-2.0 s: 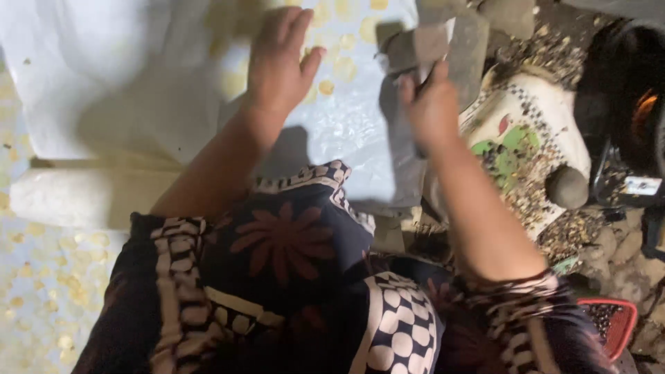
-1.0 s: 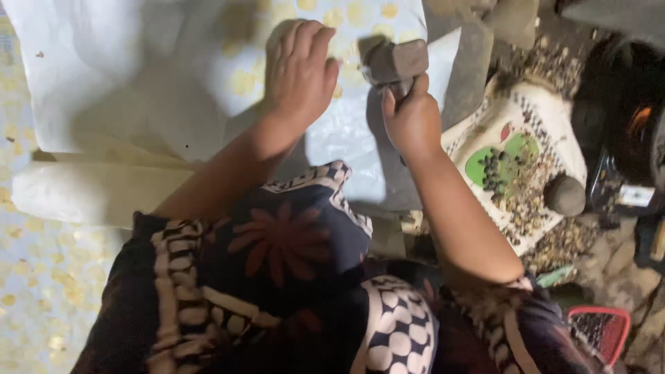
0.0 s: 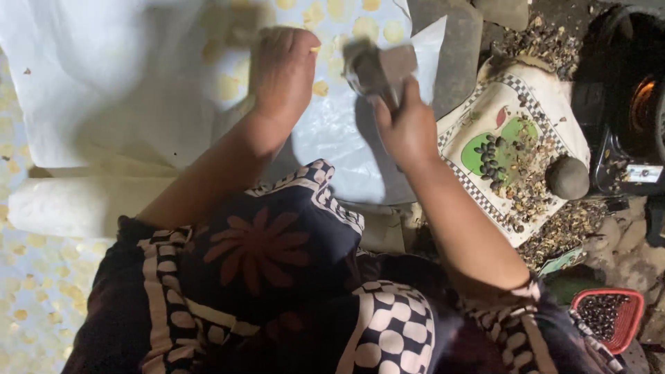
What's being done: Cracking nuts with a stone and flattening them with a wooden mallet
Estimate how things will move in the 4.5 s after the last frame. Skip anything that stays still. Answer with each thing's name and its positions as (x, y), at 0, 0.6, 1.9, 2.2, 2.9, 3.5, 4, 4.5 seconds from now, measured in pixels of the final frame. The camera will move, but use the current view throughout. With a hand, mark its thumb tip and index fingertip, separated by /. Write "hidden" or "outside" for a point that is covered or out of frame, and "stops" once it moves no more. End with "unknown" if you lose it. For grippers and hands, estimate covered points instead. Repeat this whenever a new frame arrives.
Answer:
wooden-handled mallet: (387, 83) (514, 78) (523, 63) (411, 92) (419, 91) (395, 85) (394, 76) (369, 91)
white plastic sheet with flattened yellow chips: (213, 91) (234, 87) (218, 101) stops
left hand: (312, 54)/(320, 44) (408, 62)/(412, 43) (386, 79)/(402, 55) (350, 67)/(362, 39) (332, 77)/(329, 80) (288, 70)/(284, 56) (305, 64)/(310, 58) (317, 86)/(319, 65)
right hand: (380, 103)/(402, 95) (485, 88)/(469, 113) (488, 80)/(504, 84) (402, 110)/(422, 110) (407, 103)/(423, 92) (383, 104)/(404, 101) (387, 92)/(403, 86) (361, 110)/(383, 98)

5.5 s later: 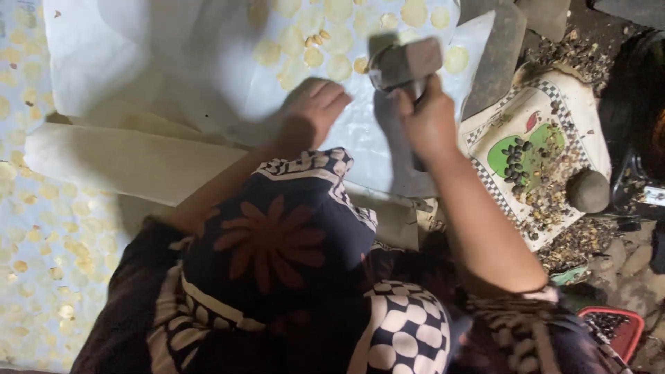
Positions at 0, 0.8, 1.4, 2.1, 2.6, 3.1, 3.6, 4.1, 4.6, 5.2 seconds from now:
wooden-handled mallet: (409, 75) (415, 63) (468, 66) (390, 77) (458, 127) (472, 92) (489, 93) (500, 82) (498, 37) (490, 39)
white plastic sheet with flattened yellow chips: (249, 78) (249, 78) (249, 78) (249, 78) (249, 78) (249, 78) (246, 69) (270, 55) (270, 55) (240, 65)
left hand: (336, 105)/(351, 93) (327, 49)/(327, 35) (348, 89)/(344, 85) (315, 46)/(315, 41) (400, 63)/(394, 67) (414, 52)/(434, 43) (306, 46)/(313, 37) (432, 18)/(424, 23) unknown
right hand: (401, 92)/(423, 81) (401, 87)/(423, 81) (429, 91)/(447, 98) (372, 97)/(399, 97) (449, 141)/(462, 137) (463, 108)/(480, 103) (478, 103)/(493, 112) (490, 98)/(498, 95) (485, 46)/(505, 45) (478, 54)/(491, 56)

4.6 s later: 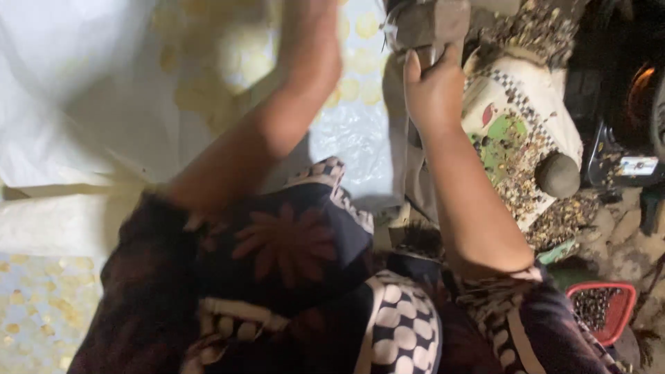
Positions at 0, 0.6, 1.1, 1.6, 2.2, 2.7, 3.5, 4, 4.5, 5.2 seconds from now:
wooden-handled mallet: (432, 39) (420, 47) (353, 121) (360, 118) stops
white plastic sheet with flattened yellow chips: (192, 93) (158, 114) (175, 74) (286, 55) stops
right hand: (417, 54)/(439, 49) (405, 69)/(422, 66) (351, 151)/(370, 128) outside outside outside outside outside outside (509, 199)/(514, 193)

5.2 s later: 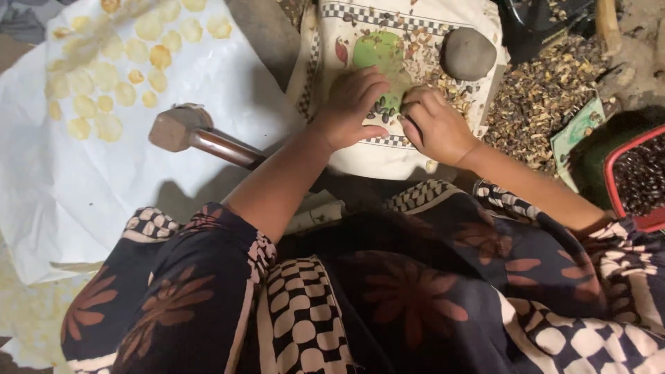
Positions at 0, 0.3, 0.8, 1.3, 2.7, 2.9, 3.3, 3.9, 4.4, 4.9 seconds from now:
round grey stone: (469, 54) (467, 52) (436, 80) (433, 98) (401, 71) (423, 76) (396, 73) (422, 72) (400, 52) (412, 61)
left hand: (385, 134)/(388, 88) (394, 109)/(395, 102) (392, 97)/(386, 84) (407, 92)/(400, 84) (372, 75)/(375, 67) (391, 77)/(388, 74) (367, 78)/(370, 69) (382, 86)/(379, 71) (374, 86)/(373, 73) (384, 86)/(385, 64)
right hand: (404, 120)/(408, 110) (450, 78)/(460, 42) (427, 91)/(439, 63) (427, 107)/(436, 82) (404, 84)/(405, 58) (416, 91)/(423, 63) (398, 84)/(400, 49) (415, 89)/(423, 61) (395, 70)/(397, 43) (405, 80)/(410, 46)

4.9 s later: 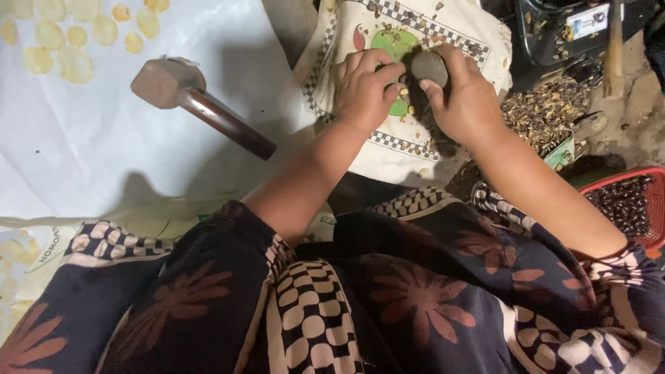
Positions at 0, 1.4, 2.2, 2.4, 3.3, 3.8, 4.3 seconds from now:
round grey stone: (428, 69) (415, 70) (413, 54) (402, 61) (410, 57) (446, 57) (455, 47)
left hand: (395, 87)/(402, 64) (381, 77)/(380, 69) (381, 69)/(381, 52) (382, 67)/(384, 57) (374, 65)/(384, 68) (372, 80)/(370, 84) (375, 81)/(381, 80)
right hand: (423, 84)/(436, 52) (413, 87)/(425, 59) (409, 67)/(425, 47) (404, 79)/(418, 64) (407, 71)/(422, 51) (414, 73)/(425, 52) (422, 86)/(419, 91)

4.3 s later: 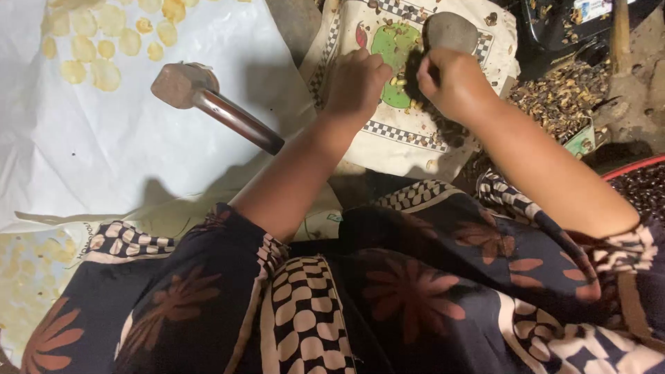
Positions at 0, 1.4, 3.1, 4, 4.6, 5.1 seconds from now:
wooden-handled mallet: (211, 102) (211, 102) (211, 102) (203, 109) (16, 22) (132, 60)
left hand: (377, 78)/(383, 76) (393, 62)/(407, 60) (377, 55)/(385, 61) outside (125, 88)/(120, 85) (107, 122)/(91, 117)
right hand: (422, 78)/(419, 83) (457, 87)/(450, 91) (409, 85)/(403, 80) (183, 133)/(204, 103) outside/(8, 65) (109, 83)/(131, 72)

